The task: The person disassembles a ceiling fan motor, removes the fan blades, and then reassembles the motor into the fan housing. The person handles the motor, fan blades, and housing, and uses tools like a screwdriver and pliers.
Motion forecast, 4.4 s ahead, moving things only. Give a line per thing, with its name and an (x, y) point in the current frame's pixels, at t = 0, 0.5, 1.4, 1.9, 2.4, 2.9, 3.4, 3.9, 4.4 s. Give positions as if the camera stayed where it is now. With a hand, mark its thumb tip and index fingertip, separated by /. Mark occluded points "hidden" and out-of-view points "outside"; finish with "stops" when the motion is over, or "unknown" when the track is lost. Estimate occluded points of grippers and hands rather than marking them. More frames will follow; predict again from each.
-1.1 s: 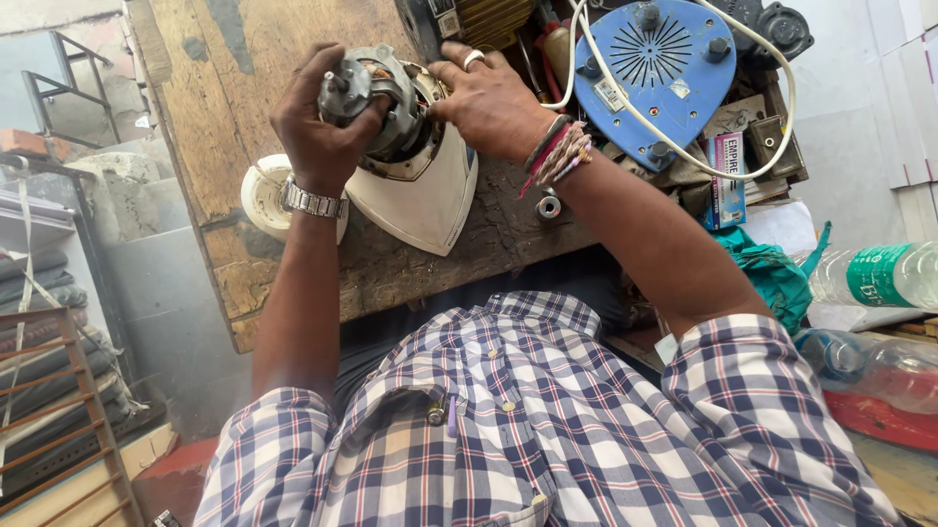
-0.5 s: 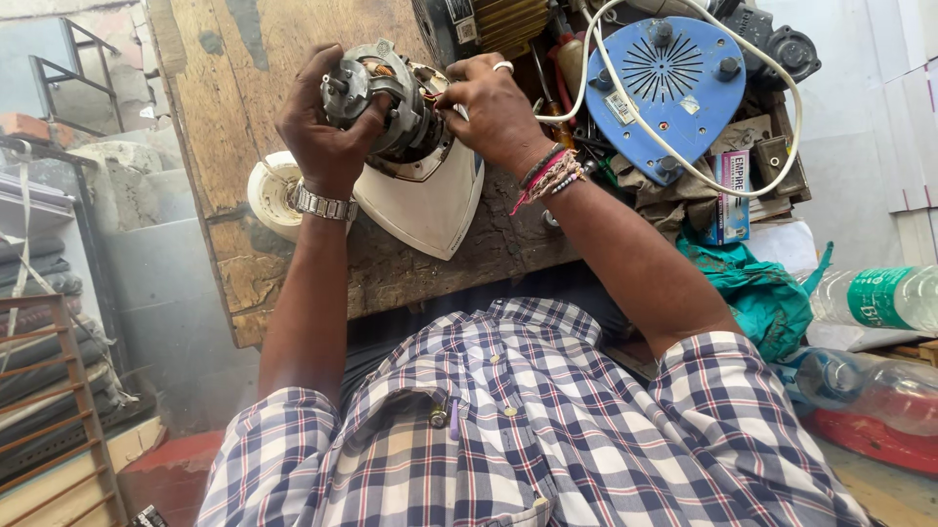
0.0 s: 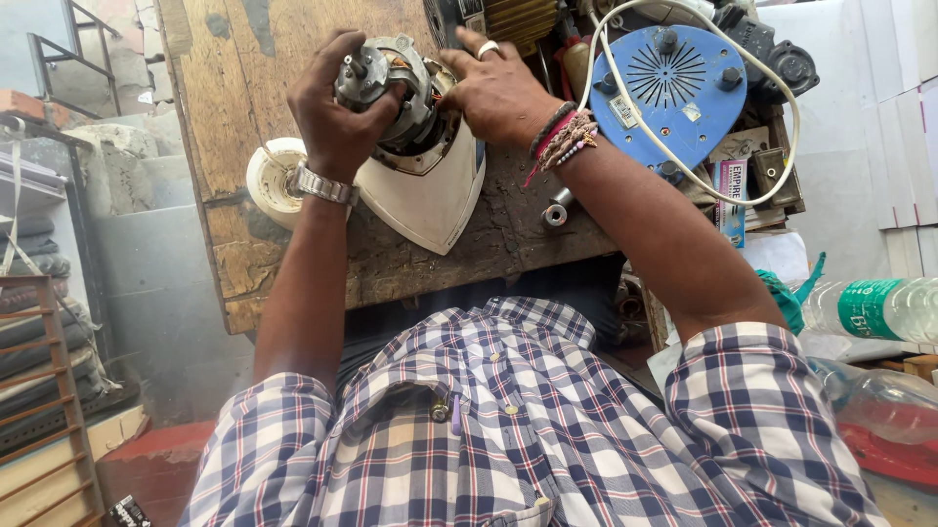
grey metal electric motor: (388, 92) (402, 77) (381, 84) (395, 92) (382, 91) (383, 104) (398, 104) (391, 105) (389, 103)
left hand: (392, 85)/(359, 36) (406, 69)/(369, 21) (384, 76)/(348, 32) (400, 90)/(370, 42) (389, 88)/(355, 41) (389, 105)/(369, 60) (408, 118)/(376, 59) (439, 176)/(319, 98) (438, 175)/(335, 93)
right hand: (462, 110)/(440, 109) (446, 106)/(447, 85) (464, 102)/(449, 107) (493, 97)/(469, 83) (470, 101)/(446, 107) (444, 127)/(437, 115) (469, 143)/(452, 82) (391, 129)/(371, 41) (391, 125)/(378, 72)

